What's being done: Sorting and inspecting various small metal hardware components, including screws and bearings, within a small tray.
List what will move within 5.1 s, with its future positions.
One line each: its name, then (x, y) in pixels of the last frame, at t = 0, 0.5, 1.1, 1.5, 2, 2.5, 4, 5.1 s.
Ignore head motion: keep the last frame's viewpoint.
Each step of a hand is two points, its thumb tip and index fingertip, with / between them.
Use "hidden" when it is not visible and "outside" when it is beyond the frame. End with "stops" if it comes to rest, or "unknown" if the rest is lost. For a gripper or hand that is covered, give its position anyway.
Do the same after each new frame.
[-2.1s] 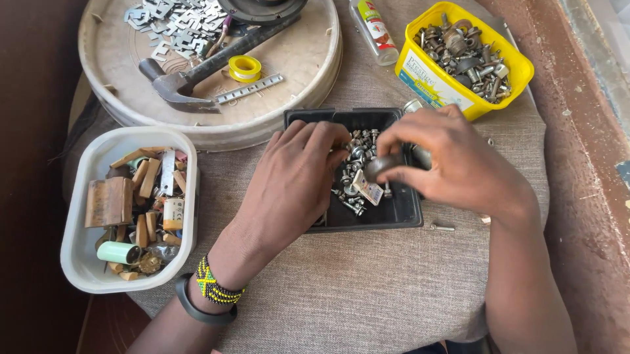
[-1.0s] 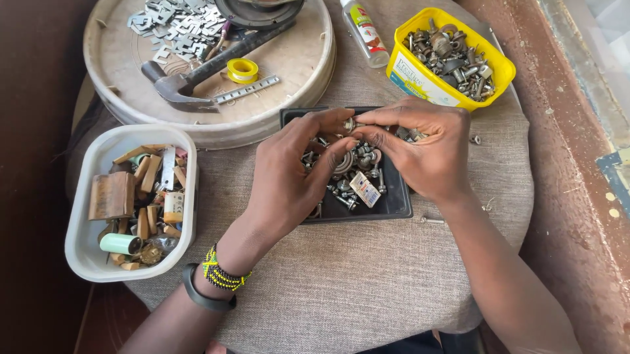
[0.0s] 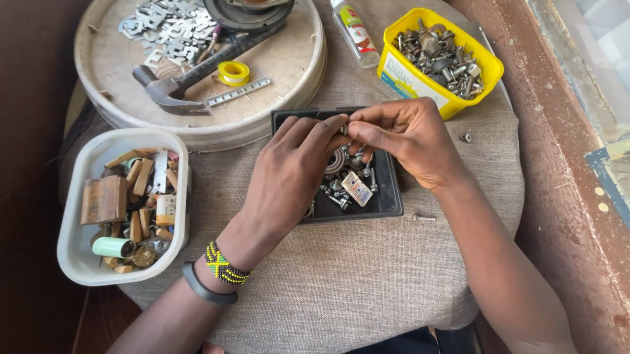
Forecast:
small bolt with washers: (344, 129) (334, 133) (336, 137) (335, 139) (336, 134) hidden (335, 130) (335, 135)
left hand: (344, 137)/(346, 119) (327, 135)/(332, 125) (340, 142)/(340, 124) (337, 146)/(335, 135) (333, 141)/(336, 134) (330, 137)/(345, 123) (331, 135)/(335, 126) (329, 131)/(326, 146)
right hand: (349, 131)/(344, 124) (340, 137)/(338, 126) (349, 132)/(337, 135) (348, 132)/(334, 136) (341, 136)/(327, 136) (348, 127)/(337, 130) (344, 136)/(336, 142) (333, 144)/(349, 122)

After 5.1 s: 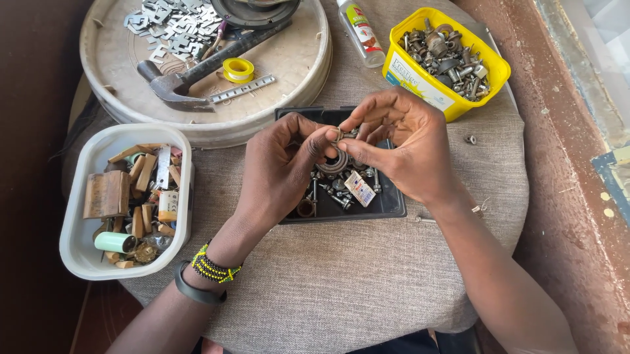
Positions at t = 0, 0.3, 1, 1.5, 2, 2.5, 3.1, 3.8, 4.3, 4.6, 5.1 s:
left hand: (334, 130)/(330, 145) (329, 125)/(327, 138) (331, 131)/(322, 139) (330, 132)/(322, 139) (329, 131)/(321, 138) (330, 132)/(322, 138) (326, 128)/(321, 135) (331, 136)/(338, 128) (323, 135)/(334, 129) stops
right hand: (337, 143)/(354, 121) (346, 139)/(349, 116) (334, 148)/(347, 131) (335, 145)/(347, 134) (337, 145)/(351, 122) (334, 147)/(352, 121) (340, 141)/(352, 109) (347, 136)/(357, 105) (339, 140)/(361, 108) (342, 136)/(354, 110) (341, 137)/(354, 105)

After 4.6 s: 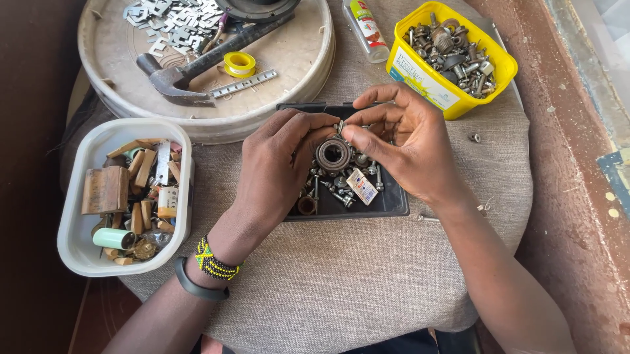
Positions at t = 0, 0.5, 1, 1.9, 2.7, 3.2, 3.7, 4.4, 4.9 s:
right hand: (346, 133)/(358, 106) (345, 134)/(358, 102) (345, 134)/(355, 104) (337, 144)/(345, 123) (341, 138)/(350, 121) (341, 136)/(358, 106) (343, 138)/(349, 124) (347, 127)/(348, 118) (342, 133)/(343, 121)

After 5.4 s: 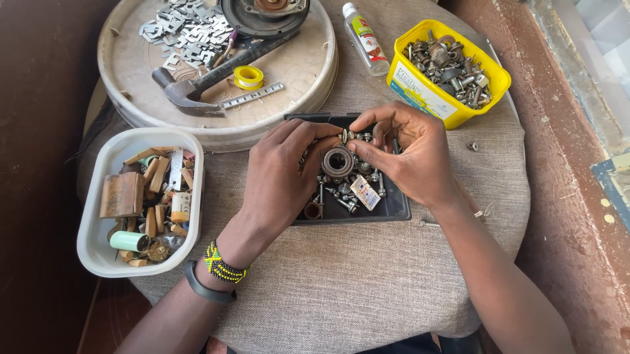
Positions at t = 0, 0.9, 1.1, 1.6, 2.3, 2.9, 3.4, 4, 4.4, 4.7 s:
right hand: (347, 143)/(354, 124) (347, 147)/(369, 107) (349, 141)/(367, 107) (347, 150)/(363, 113) (346, 146)/(356, 121) (347, 144)/(356, 122) (346, 144)/(357, 119) (350, 145)/(365, 105) stops

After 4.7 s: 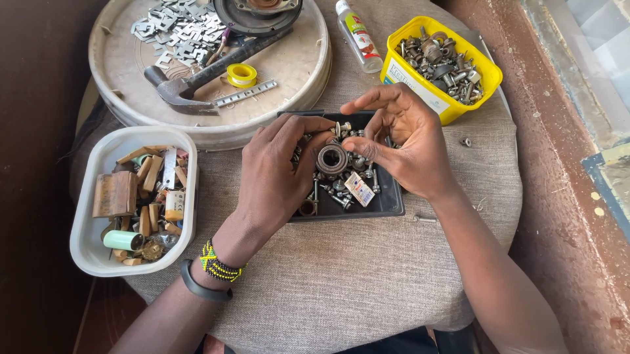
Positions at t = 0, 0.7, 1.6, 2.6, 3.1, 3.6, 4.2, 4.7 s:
small metal nut: hidden hidden hidden (347, 131) (347, 130) (348, 130) (349, 131) (442, 115)
right hand: (342, 140)/(357, 103) (349, 128)/(353, 116) (348, 131)/(346, 117) (342, 142)/(344, 113) (348, 134)/(346, 123) (347, 136)/(345, 123) (347, 139)/(349, 124) (440, 122)/(443, 113)

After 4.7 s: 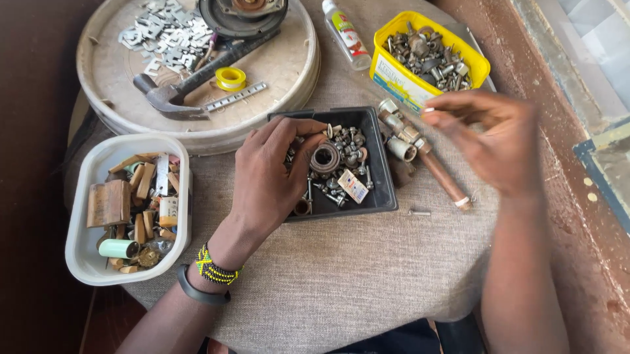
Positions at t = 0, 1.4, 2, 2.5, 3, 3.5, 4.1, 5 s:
small metal nut: (429, 110) (458, 150) stops
right hand: (428, 117)/(430, 108) (324, 132)/(318, 119) (329, 145)/(335, 122) (333, 134)/(336, 122) (330, 140)/(342, 119) (339, 138)/(341, 123) (337, 144)/(341, 127) (336, 148)/(341, 123)

